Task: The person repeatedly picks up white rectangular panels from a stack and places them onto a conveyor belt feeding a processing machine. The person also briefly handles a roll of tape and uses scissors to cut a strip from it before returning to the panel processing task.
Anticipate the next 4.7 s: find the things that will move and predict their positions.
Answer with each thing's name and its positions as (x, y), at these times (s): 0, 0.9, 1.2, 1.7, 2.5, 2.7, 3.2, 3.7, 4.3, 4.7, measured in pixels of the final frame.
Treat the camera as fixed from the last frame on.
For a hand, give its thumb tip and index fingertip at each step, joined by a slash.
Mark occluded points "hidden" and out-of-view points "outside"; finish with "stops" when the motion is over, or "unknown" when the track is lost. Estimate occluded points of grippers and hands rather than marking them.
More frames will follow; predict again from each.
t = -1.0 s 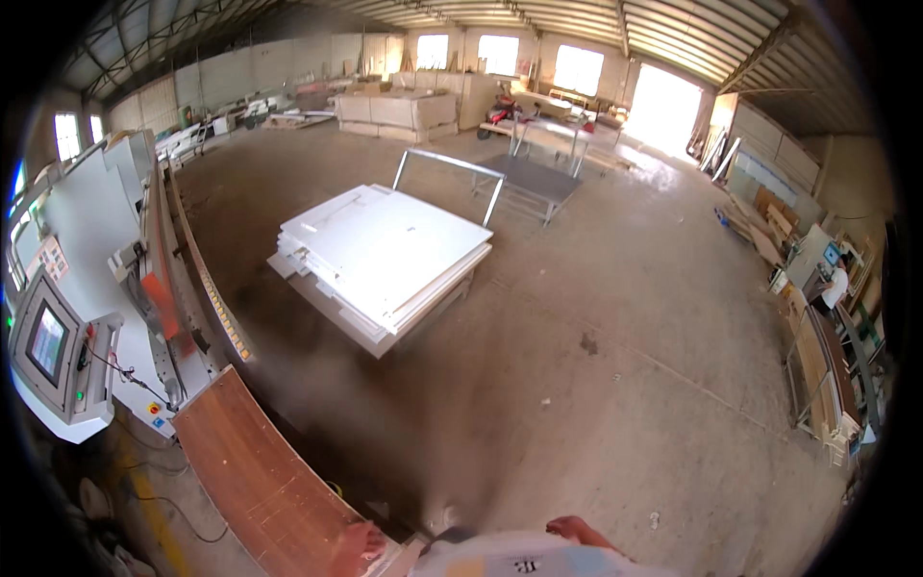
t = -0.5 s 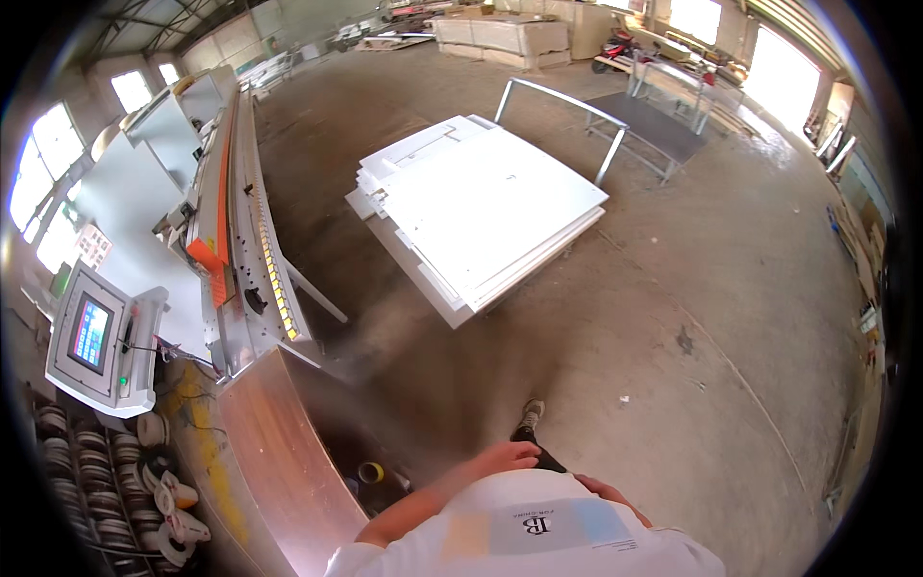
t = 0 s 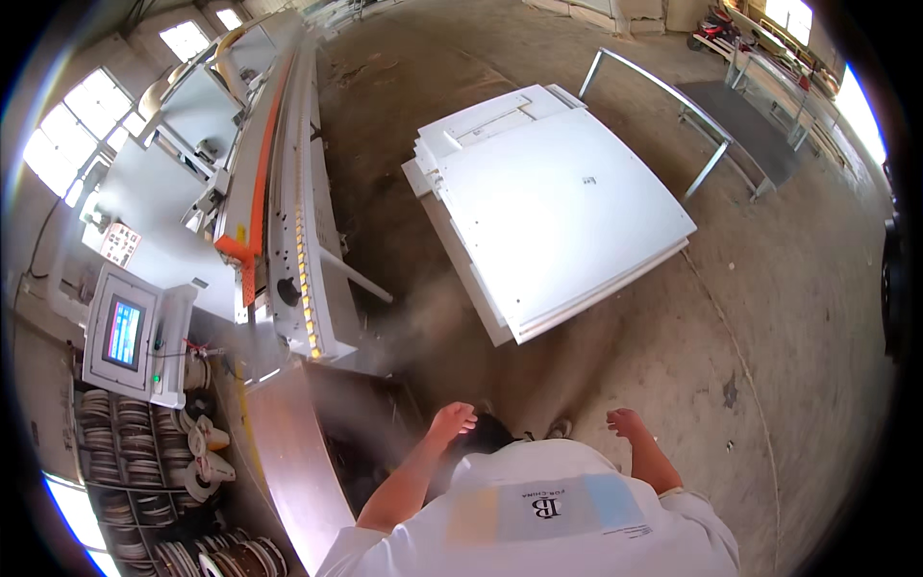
large square white panel: (560, 209) (553, 194) (554, 205) (565, 222) (551, 217) (535, 221) (435, 257) (372, 324) (342, 341) (339, 330)
left hand: (472, 405)/(475, 411) (488, 254)/(486, 264) (488, 264)/(485, 274) (478, 287)/(475, 291) (430, 198)/(422, 214) (394, 221)/(388, 240) (312, 354)/(322, 372) (310, 455)/(319, 466) (332, 435)/(314, 421) (330, 427)/(312, 413)
right hand: (606, 421)/(605, 422) (563, 385)/(571, 391) (593, 354)/(585, 367) (611, 379)/(599, 393) (655, 371)/(646, 378) (662, 372)/(652, 382) (643, 294)/(634, 293) (569, 272)/(562, 286) (507, 326)/(515, 326) (509, 316)/(513, 316)

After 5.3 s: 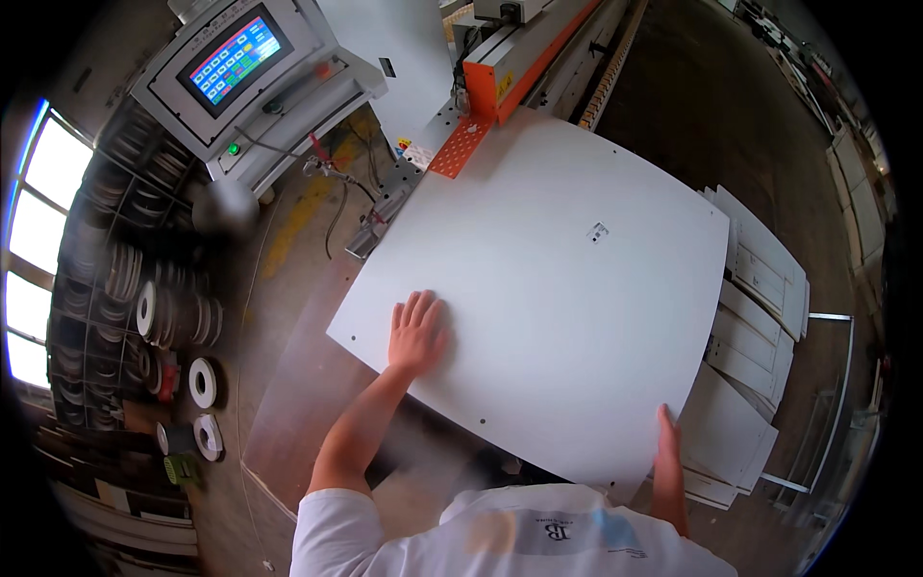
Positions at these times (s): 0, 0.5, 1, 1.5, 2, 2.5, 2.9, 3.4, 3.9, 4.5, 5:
large square white panel: (541, 281) (567, 243) (597, 209) (662, 68) stops
narrower rectangular white panel: (718, 428) (718, 428) (718, 428) (718, 428) (718, 428) (701, 426) (687, 431) (690, 416) (650, 372) (606, 318) (473, 280)
left hand: (442, 332)/(437, 301) (474, 275)/(466, 245) (499, 225)/(495, 206) (581, 299)/(590, 284) (530, 379)/(531, 375) (529, 377)/(523, 373) (548, 352)/(543, 351) (654, 390)/(645, 392) (630, 342)/(619, 342) (517, 329)/(524, 344) (418, 384)/(424, 386)
right hand: (664, 408)/(660, 408) (683, 349)/(676, 356) (715, 351)/(717, 354) (630, 483)/(621, 487) (642, 444)/(624, 466) (664, 432)/(649, 473) (650, 470)/(626, 476) (656, 446)/(635, 438) (657, 454)/(640, 443) (679, 367)/(658, 368) (575, 258)/(554, 271)

